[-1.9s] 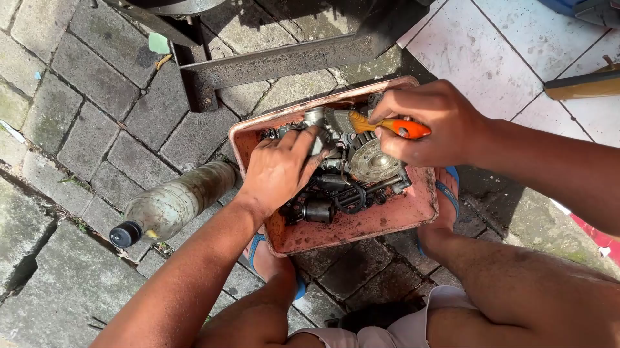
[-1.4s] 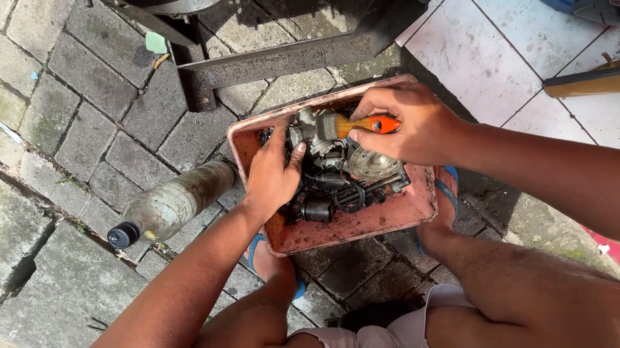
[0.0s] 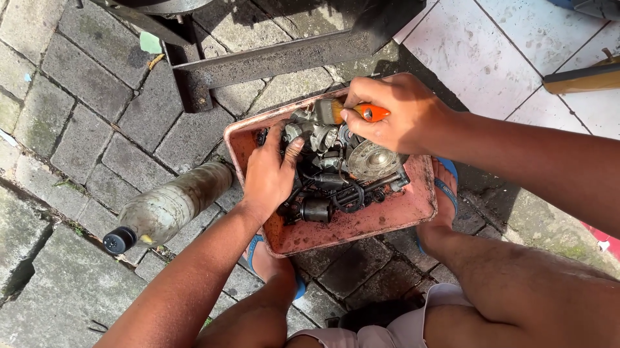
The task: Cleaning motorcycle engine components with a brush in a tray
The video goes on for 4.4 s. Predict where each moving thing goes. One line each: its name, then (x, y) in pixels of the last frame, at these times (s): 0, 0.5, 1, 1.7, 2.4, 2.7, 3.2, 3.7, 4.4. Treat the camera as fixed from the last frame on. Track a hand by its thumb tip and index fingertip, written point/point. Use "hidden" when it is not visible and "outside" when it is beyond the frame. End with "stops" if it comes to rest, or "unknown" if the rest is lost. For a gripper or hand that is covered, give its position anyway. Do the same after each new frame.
orange-handled paintbrush: (347, 112) (344, 119) (343, 141) (342, 151) (342, 159) (346, 172) (351, 151) (342, 153) (359, 157)
left hand: (302, 139)/(280, 122) (292, 141)/(286, 118) (301, 152)/(284, 126) (301, 152)/(285, 130) (302, 151)/(285, 134) (304, 144)/(283, 135) (314, 142)/(290, 136) (305, 154)/(290, 135) (320, 165)/(299, 151)
right hand: (346, 116)/(351, 112) (347, 130)/(351, 127) (346, 150)/(349, 148) (349, 161)/(349, 156) (351, 172)/(350, 165) (353, 181)/(351, 175) (354, 162)/(357, 155) (347, 163)/(343, 153) (364, 167)/(361, 157)

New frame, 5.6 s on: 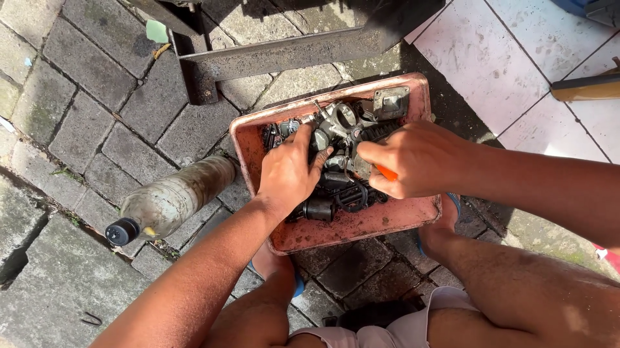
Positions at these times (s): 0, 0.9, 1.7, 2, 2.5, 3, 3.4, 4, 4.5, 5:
orange-handled paintbrush: (370, 162) (379, 147) (367, 126) (379, 101) (377, 100) (367, 119) (370, 139) (362, 136) (368, 118) (364, 136)
left hand: (327, 156)/(308, 142) (325, 157)/(305, 144) (319, 163)/(303, 141) (315, 160)/(302, 132) (323, 158)/(304, 136) (321, 154)/(305, 137) (320, 156)/(304, 140) (317, 160)/(302, 137) stops
right hand: (378, 174)/(377, 171) (387, 157)/(382, 152) (379, 142)/(375, 136) (385, 113)/(385, 96) (385, 112)/(389, 103) (374, 133)/(360, 117) (380, 155)/(395, 155) (371, 150)/(378, 152) (391, 141)/(394, 142) (377, 157)/(382, 158)

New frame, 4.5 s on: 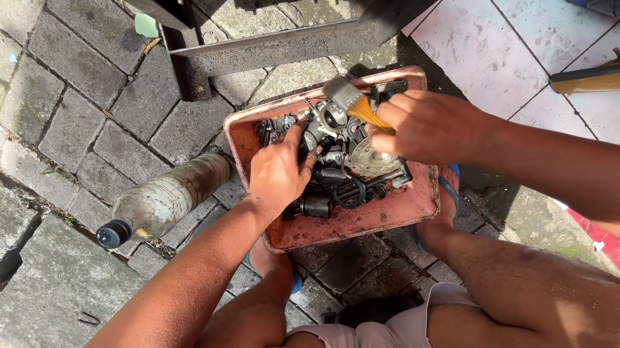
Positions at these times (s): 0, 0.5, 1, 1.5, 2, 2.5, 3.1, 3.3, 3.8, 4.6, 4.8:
orange-handled paintbrush: (366, 112) (362, 131) (369, 113) (364, 111) (362, 108) (369, 112) (365, 120) (360, 123) (378, 109) (369, 103) (370, 105)
left hand: (311, 159)/(297, 136) (312, 156)/(299, 130) (316, 155)/(301, 134) (321, 152)/(305, 134) (317, 152)/(300, 129) (311, 160)/(297, 127) (311, 161)/(300, 128) (311, 161)/(297, 127) (308, 164)/(298, 133) (316, 159)/(299, 135) (308, 163)/(295, 128)
right hand: (389, 136)/(392, 137) (375, 153)/(380, 153) (375, 117)/(379, 108) (371, 126)/(367, 123) (360, 112)/(369, 110) (375, 121)/(367, 114) (374, 133)/(357, 121) (363, 137)/(353, 125) (413, 111)/(400, 106) (404, 122)/(397, 111) (427, 115)/(391, 104)

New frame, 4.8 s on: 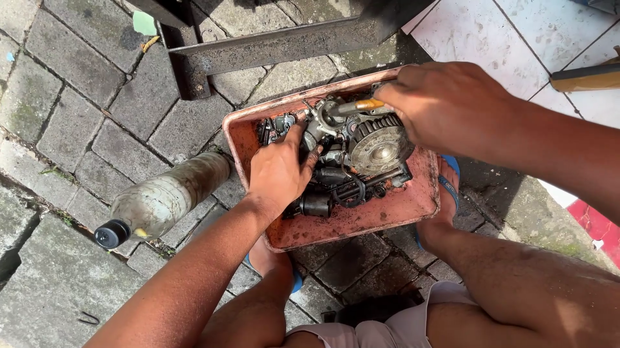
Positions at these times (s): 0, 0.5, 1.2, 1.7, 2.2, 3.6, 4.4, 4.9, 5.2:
orange-handled paintbrush: (369, 104) (354, 108) (352, 109) (350, 111) (362, 114) (353, 114) (354, 112) (368, 100) (352, 110)
right hand: (426, 114)/(390, 103) (390, 105)/(377, 111) (379, 112)/(367, 116) (379, 116)/(381, 107) (402, 104)/(379, 109) (377, 104)/(384, 132) (374, 99)/(387, 127) (405, 115)/(400, 103) (360, 110)/(370, 111)

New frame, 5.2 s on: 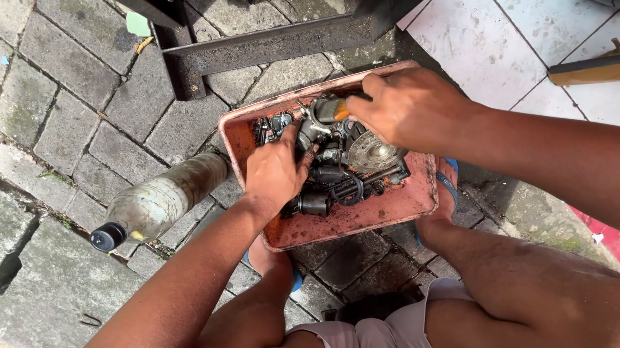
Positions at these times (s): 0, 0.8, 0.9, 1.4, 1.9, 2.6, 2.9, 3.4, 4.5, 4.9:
orange-handled paintbrush: (347, 110) (361, 131) (353, 138) (371, 136) (365, 141) (387, 137) (386, 129) (344, 124) (318, 148) (311, 143)
silver metal carburetor: (318, 122) (321, 121) (320, 121) (321, 120) (321, 122) (324, 121) (316, 128) (305, 129) stops
left hand: (298, 163)/(288, 124) (298, 163)/(293, 126) (302, 163)/(292, 126) (301, 164)/(291, 126) (306, 161)/(292, 127) (321, 150)/(303, 130) (295, 128)/(288, 134) (281, 132)/(262, 122) (281, 136)/(285, 141) (276, 138)/(284, 144)
right hand: (355, 110)/(365, 110) (383, 142)/(393, 132) (386, 139)/(386, 139) (398, 142)/(367, 133) (391, 148)/(391, 147) (408, 140)/(409, 140) (407, 136)/(410, 127) (370, 136)/(358, 125) (347, 154)/(321, 147) (341, 158)/(320, 150)

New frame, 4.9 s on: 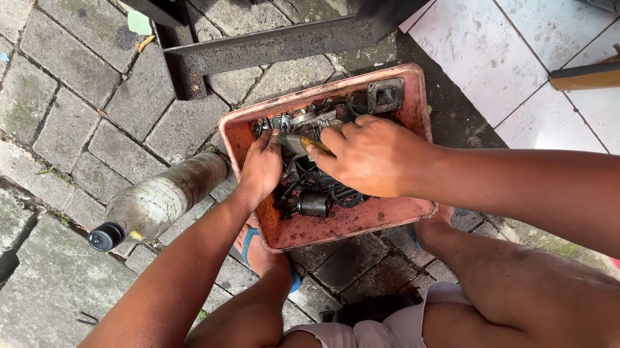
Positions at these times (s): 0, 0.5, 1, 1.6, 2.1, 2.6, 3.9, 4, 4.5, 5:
orange-handled paintbrush: (311, 145) (319, 138) (310, 159) (322, 140) (328, 140) (332, 136) (333, 164) (334, 161) (335, 164) (344, 159)
left hand: (277, 139)/(284, 145) (277, 136)/(286, 144) (272, 134)/(281, 141) (277, 137)/(274, 136) (275, 133)/(279, 136) (288, 140)/(272, 130) (286, 140)/(278, 142) (289, 141)/(281, 145) (287, 149)/(278, 145) (289, 149)/(279, 144)
right hand: (341, 160)/(320, 152) (345, 158)/(336, 150) (334, 174)/(335, 167) (346, 150)/(338, 140) (351, 161)/(346, 153) (370, 149)/(333, 132) (360, 181)/(340, 165) (359, 176)/(348, 160) (359, 182)/(347, 166) (373, 166)/(364, 161)

